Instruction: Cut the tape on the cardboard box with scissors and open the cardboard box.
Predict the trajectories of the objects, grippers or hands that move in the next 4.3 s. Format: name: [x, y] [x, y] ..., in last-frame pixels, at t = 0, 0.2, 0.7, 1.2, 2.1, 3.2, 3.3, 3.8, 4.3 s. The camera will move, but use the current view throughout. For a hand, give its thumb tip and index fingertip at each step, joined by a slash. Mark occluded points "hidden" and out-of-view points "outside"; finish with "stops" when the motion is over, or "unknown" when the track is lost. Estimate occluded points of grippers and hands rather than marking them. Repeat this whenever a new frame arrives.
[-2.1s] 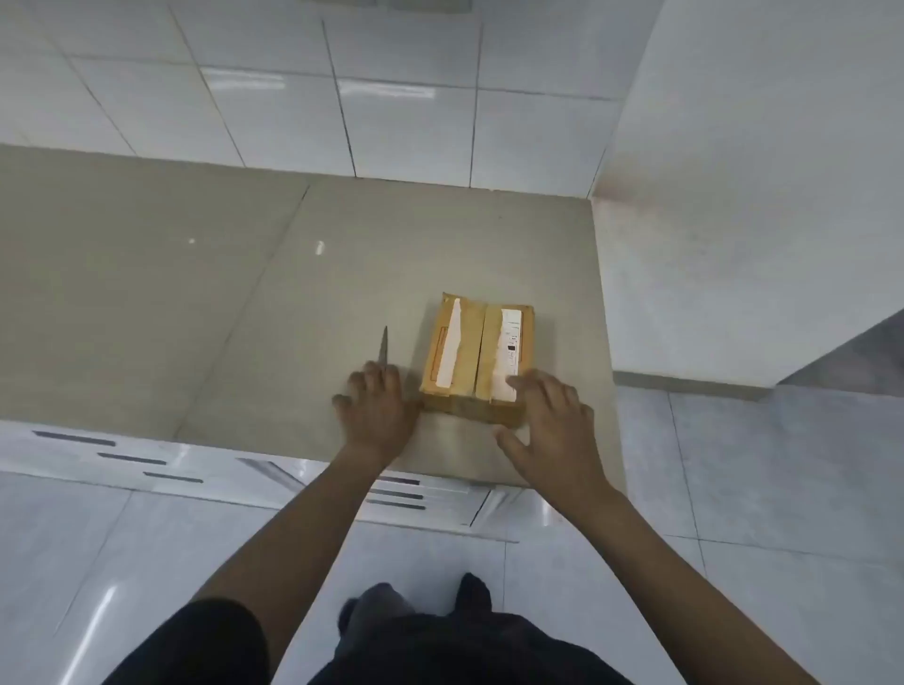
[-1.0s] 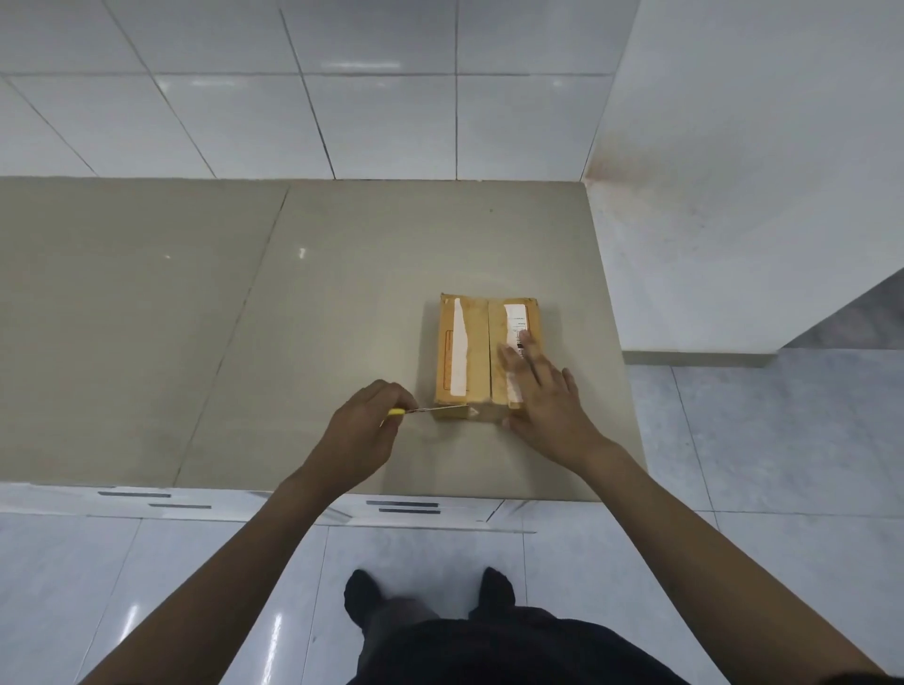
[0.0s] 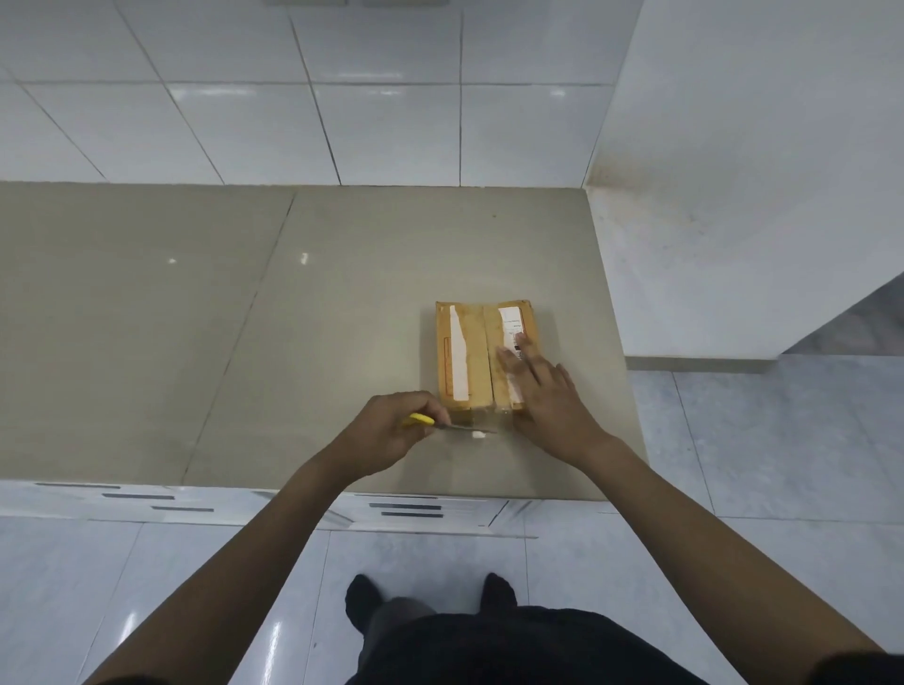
yellow-handled scissors: [441, 425] [408, 416] [400, 422] stops
brown cardboard box: [487, 360] [488, 359] [491, 365] [496, 393] [501, 389] [494, 370] stops
strip of clear tape: [487, 360] [487, 360] [489, 365] [532, 365] [695, 301] hidden hidden hidden hidden
left hand: [429, 427]/[441, 425] [402, 430]/[410, 419] [409, 393]/[416, 371] [513, 380]/[472, 340] [533, 419]/[479, 366] [454, 344]/[395, 318] [464, 340]/[397, 316] [443, 364]/[440, 336] [460, 383]/[420, 334]
right hand: [511, 415]/[505, 350] [500, 416]/[505, 351] [491, 408]/[493, 404] [541, 364]/[545, 369] [712, 321]/[701, 308] [496, 392]/[539, 335] [533, 374]/[557, 337] [548, 374]/[547, 362] [551, 366]/[540, 409]

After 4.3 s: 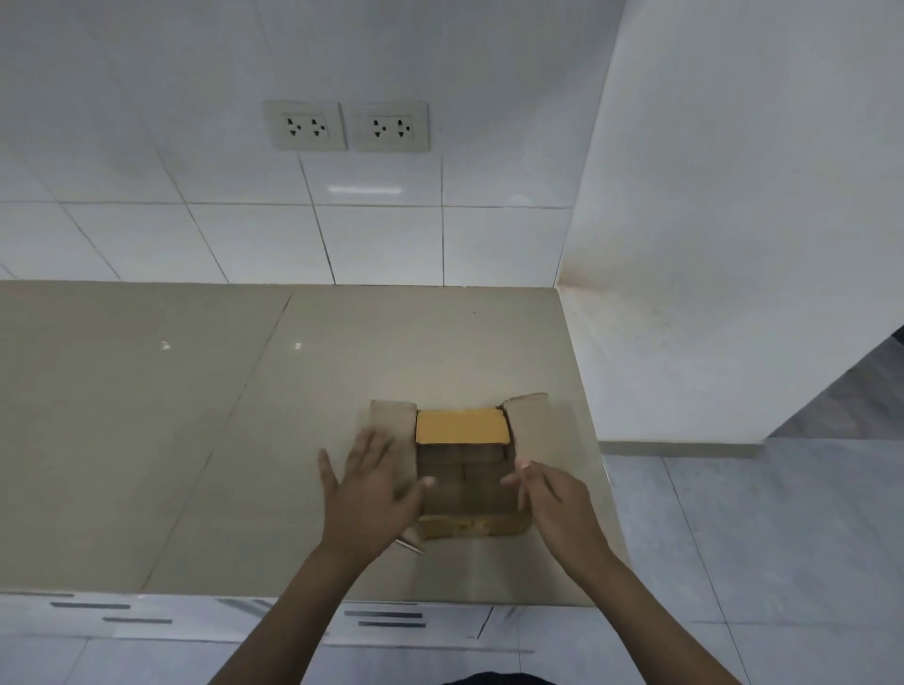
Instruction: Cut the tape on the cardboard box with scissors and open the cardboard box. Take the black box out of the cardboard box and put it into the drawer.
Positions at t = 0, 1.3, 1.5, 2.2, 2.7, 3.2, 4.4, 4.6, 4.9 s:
small black box: hidden [459, 419] [460, 425] [457, 440] [352, 568] [359, 545] [362, 661] [395, 654] [395, 675]
white drawer: [384, 613] [384, 613] [384, 613] [384, 613] [384, 613] [365, 600] [348, 676] stops
left hand: [434, 477]/[398, 427] [472, 511]/[420, 419] [472, 510]/[418, 418] [456, 524]/[404, 437] [308, 674]/[317, 678] [326, 599]/[369, 605] outside outside outside
right hand: [521, 461]/[509, 505] [480, 452]/[480, 411] [480, 456]/[483, 417] [467, 464]/[485, 438] [375, 591]/[384, 552] [379, 561]/[390, 526] outside/[383, 649] [398, 677]/[405, 637] [399, 665]/[402, 645]

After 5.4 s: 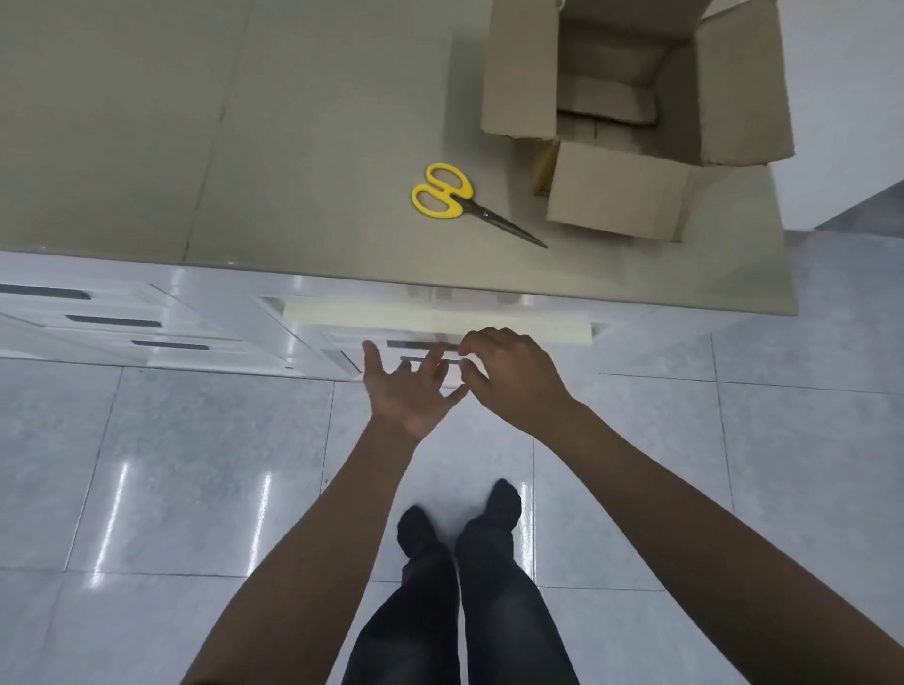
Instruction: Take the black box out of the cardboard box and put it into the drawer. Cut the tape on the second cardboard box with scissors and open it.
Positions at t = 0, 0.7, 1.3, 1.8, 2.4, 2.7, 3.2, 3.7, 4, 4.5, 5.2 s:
yellow-handled scissors: [472, 206] [472, 206] [485, 204] [501, 179] outside outside outside outside outside [565, 7] [524, 89]
brown cardboard box: [621, 116] [621, 116] [628, 87] [611, 89] [604, 55] [595, 38] [597, 52] [591, 57] [589, 59] [586, 44] [604, 22]
left hand: [373, 337]/[413, 357] [469, 303]/[463, 344] [446, 221]/[477, 184] [430, 221]/[469, 190] outside outside outside [463, 2]/outside [469, 16]/outside [439, 90]/[525, 22] outside
right hand: [470, 359]/[468, 354] [564, 295]/[578, 248] [674, 224]/[677, 155] [662, 149]/[659, 142] outside outside [657, 33]/outside [648, 34]/outside [647, 34]/outside [642, 24]/outside outside

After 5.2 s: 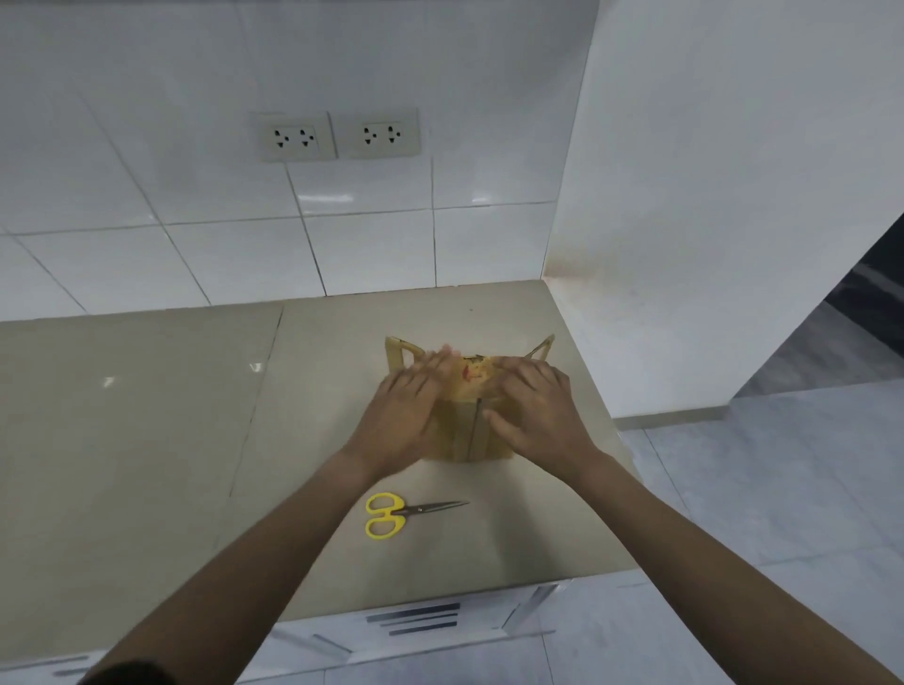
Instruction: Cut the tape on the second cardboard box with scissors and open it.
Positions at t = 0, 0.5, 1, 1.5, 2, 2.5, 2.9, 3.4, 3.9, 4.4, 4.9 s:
brown cardboard box: [469, 407] [476, 409] [481, 415] [472, 416] [433, 404] [424, 427] [430, 426] [445, 430] [470, 445] [465, 445] [479, 435]
strip of clear tape: [470, 431] [477, 435] [490, 461] [495, 487] [612, 394] [656, 485] [675, 483] hidden hidden hidden hidden
left hand: [426, 415]/[452, 354] [488, 406]/[466, 377] [491, 390]/[469, 374] [488, 407]/[446, 376] [385, 371]/[369, 406] [375, 399]/[361, 430] [379, 394]/[366, 429] [400, 395]/[384, 430] [437, 418]/[448, 435] [466, 493]/[420, 409] [476, 437]/[418, 412]
right hand: [488, 409]/[489, 388] [491, 432]/[485, 426] [504, 454]/[499, 442] [509, 486]/[496, 478] [568, 404]/[608, 387] [632, 498]/[655, 478] [633, 503]/[696, 480] [623, 498]/[711, 496] [531, 398]/[523, 389] [474, 441]/[505, 374] [530, 377]/[534, 372]

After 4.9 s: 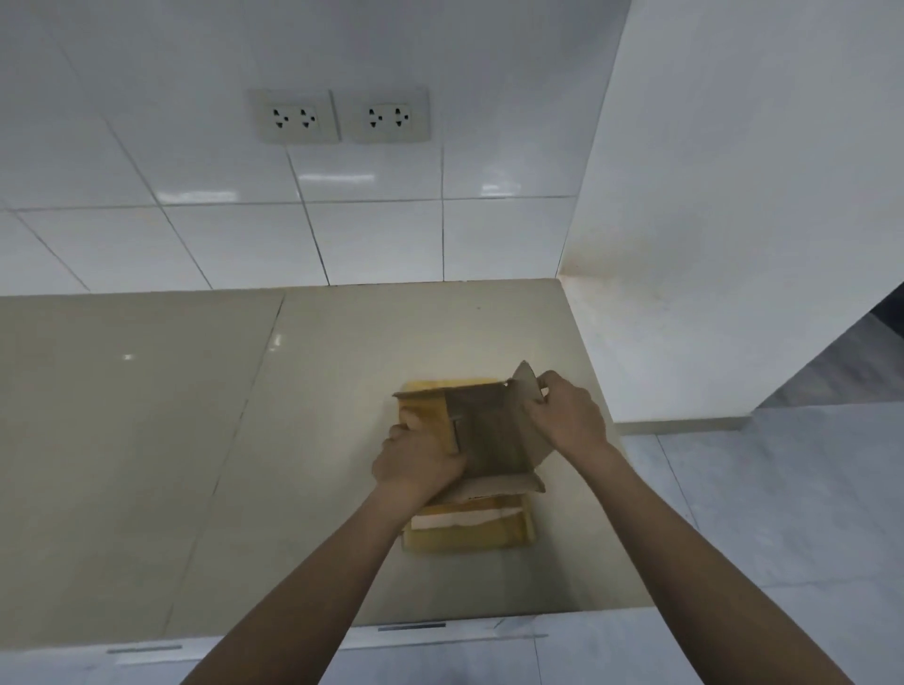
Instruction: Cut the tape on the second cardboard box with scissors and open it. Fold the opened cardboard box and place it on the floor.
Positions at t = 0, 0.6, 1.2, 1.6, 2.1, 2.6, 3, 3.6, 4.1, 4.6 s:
brown cardboard box: [472, 452] [480, 357] [443, 462] [448, 460] [452, 456] [532, 467] [704, 580] outside [875, 502] [756, 449]
left hand: [468, 455]/[409, 422] [376, 414]/[420, 368] [440, 496]/[427, 437] [453, 506]/[440, 426] [388, 448]/[348, 447] [428, 458]/[417, 431] [576, 574]/[570, 519] [790, 528]/[786, 483] [787, 489]/[774, 458] [699, 436]/[683, 418]
right hand: [531, 394]/[536, 387] [586, 370]/[576, 326] [508, 447]/[510, 412] [468, 454]/[476, 419] [515, 426]/[541, 399] [622, 440]/[633, 402] [832, 555]/[838, 501] outside outside [815, 436]/[807, 423]

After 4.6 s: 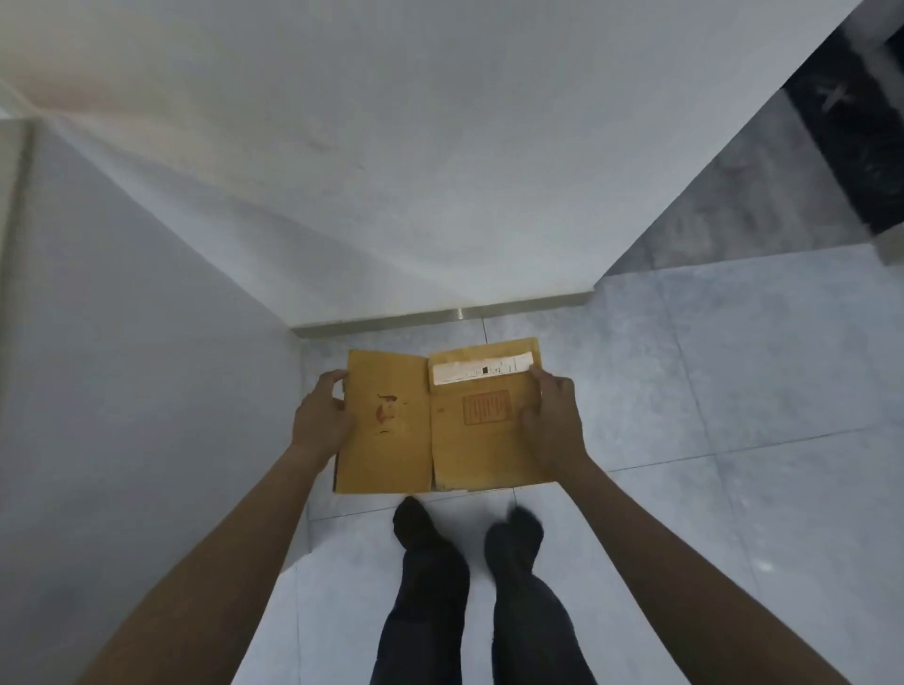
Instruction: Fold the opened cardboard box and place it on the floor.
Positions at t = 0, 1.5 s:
brown cardboard box: [436, 419] [443, 357]
left hand: [349, 407]/[347, 372] [425, 354]/[418, 340]
right hand: [527, 395]/[534, 367] [467, 345]/[474, 330]

